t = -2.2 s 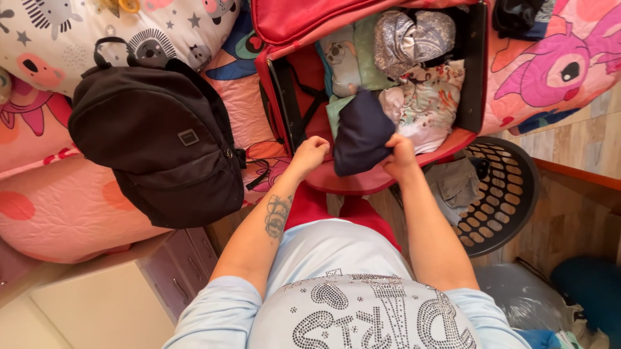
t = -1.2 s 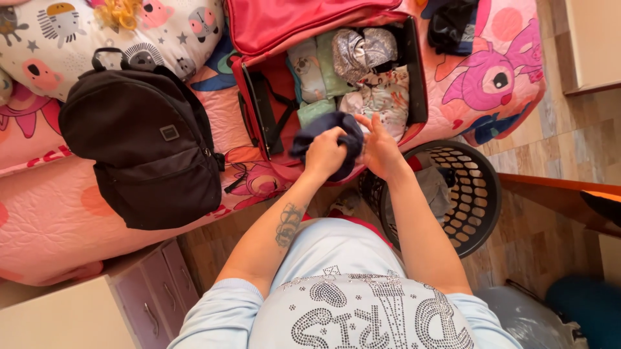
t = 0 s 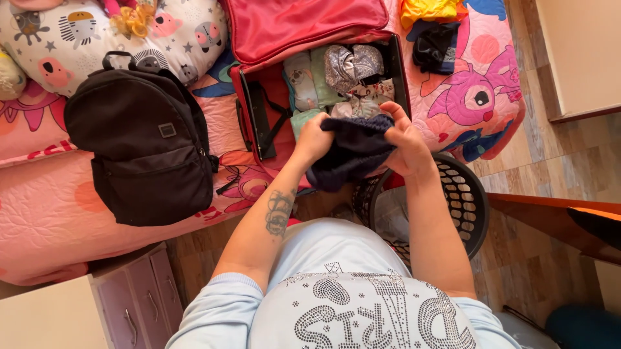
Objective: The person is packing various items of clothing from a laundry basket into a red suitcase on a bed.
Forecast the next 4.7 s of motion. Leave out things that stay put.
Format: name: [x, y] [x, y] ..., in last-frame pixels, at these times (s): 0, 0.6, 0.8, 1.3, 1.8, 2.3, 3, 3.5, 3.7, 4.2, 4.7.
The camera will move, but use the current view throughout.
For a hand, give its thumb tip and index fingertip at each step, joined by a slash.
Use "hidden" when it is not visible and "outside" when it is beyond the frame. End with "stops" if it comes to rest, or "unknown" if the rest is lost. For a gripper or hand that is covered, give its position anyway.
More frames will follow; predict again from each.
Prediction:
navy blue drawstring pants: [353, 150] [364, 150] [367, 155] [374, 159] [360, 150] [379, 129] [376, 126] [345, 136] [362, 143] [378, 147] [416, 128]
left hand: [332, 129]/[333, 123] [366, 170]/[366, 129] [348, 157]/[351, 124] [351, 144]/[368, 148] [358, 128]/[374, 143] [341, 170]/[340, 134] [312, 126]/[322, 125] [335, 107]/[357, 121] [371, 130]/[388, 149] [362, 107]/[386, 116] [359, 74]/[386, 89]
right hand: [386, 129]/[382, 107] [376, 142]/[367, 137] [389, 137]/[374, 131] [401, 128]/[395, 126] [372, 138]/[363, 135] [401, 106]/[395, 100] [471, 101]/[465, 98] [374, 124]/[371, 121] [357, 127]/[342, 131] [395, 118]/[359, 123] [546, 128]/[545, 126]

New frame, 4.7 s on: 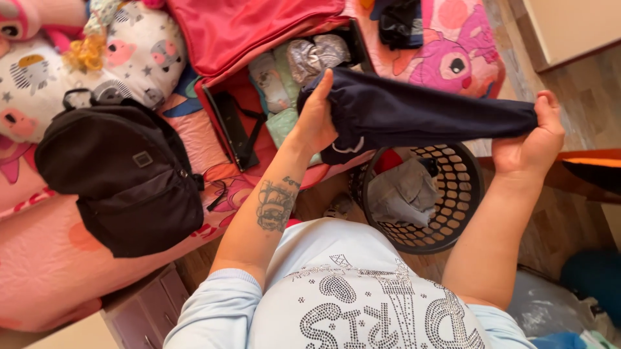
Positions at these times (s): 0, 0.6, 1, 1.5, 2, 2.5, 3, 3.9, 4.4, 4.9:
navy blue drawstring pants: [403, 112] [417, 119] [452, 143] [471, 205] [397, 196] stops
white floral-print shirt: [343, 101] [343, 101] [343, 101] [343, 101] [343, 101] [343, 101] [349, 103] [345, 98] [315, 107] [320, 150]
left hand: [329, 70]/[361, 81] [493, 108]/[491, 126] [434, 149]/[444, 125] [507, 163]/[504, 151] [422, 167]/[417, 155] [359, 149]/[353, 143] [322, 143]/[315, 140] [301, 145]/[295, 141] [325, 146]/[314, 121] [314, 99]/[318, 92]
right hand: [535, 97]/[534, 95] [479, 137]/[486, 125] [580, 167]/[581, 160] [567, 212]/[573, 208] [500, 192]/[502, 189] [437, 157]/[440, 152] [346, 144]/[350, 134] [366, 131]/[362, 128] [362, 111]/[358, 100] [356, 100]/[348, 103]

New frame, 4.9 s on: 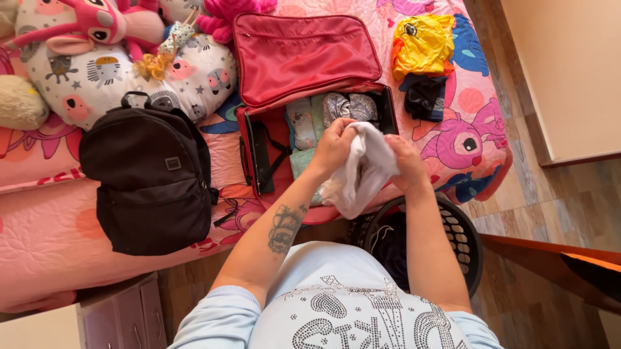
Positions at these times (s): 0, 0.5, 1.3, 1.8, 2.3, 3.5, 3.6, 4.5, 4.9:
white floral-print shirt: [361, 167] [348, 162] [366, 147] [357, 157] [352, 152] [354, 143] [346, 147] [339, 157] [340, 156]
left hand: [354, 128]/[358, 123] [350, 116]/[359, 118] [360, 147]/[357, 142] [357, 140]/[355, 147] [256, 105]/[259, 105] [345, 135]/[353, 140] [337, 127]/[347, 130] [357, 152]/[356, 147] [361, 154]/[352, 140]
right hand: [389, 136]/[381, 137] [357, 163]/[356, 142] [405, 125]/[377, 127] [379, 147]/[376, 135] [445, 143]/[431, 135] [388, 129]/[396, 108] [362, 152]/[369, 124] [371, 148]/[372, 135] [364, 154]/[364, 144]

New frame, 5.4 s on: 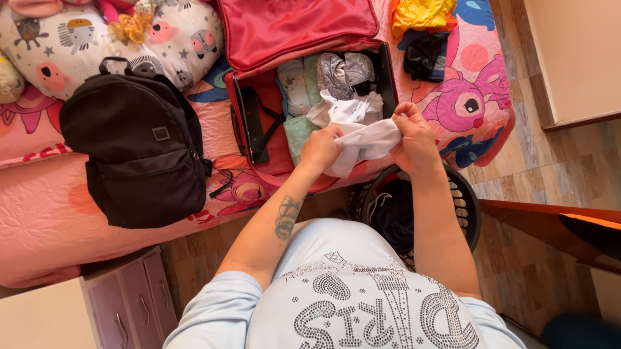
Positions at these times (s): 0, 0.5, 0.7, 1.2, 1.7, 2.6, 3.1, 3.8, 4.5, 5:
white floral-print shirt: [357, 134] [356, 133] [350, 133] [361, 130] [361, 145] [362, 143] [364, 145] [346, 142] [346, 153] [336, 153]
left hand: [340, 145]/[338, 134] [345, 124]/[358, 115] [358, 114]/[368, 115] [370, 144]/[349, 94] [332, 123]/[334, 119] [355, 156]/[349, 130] [343, 131]/[356, 130] [363, 145]/[359, 130] [342, 128]/[364, 127] [350, 105]/[354, 119]
right hand: [396, 114]/[401, 109] [360, 147]/[381, 109] [357, 143]/[361, 131] [384, 130]/[374, 113] [391, 136]/[376, 117] [386, 133]/[370, 120] [399, 119]/[396, 113] [379, 123]/[376, 126] [371, 129]/[379, 127] [364, 142]/[345, 142]

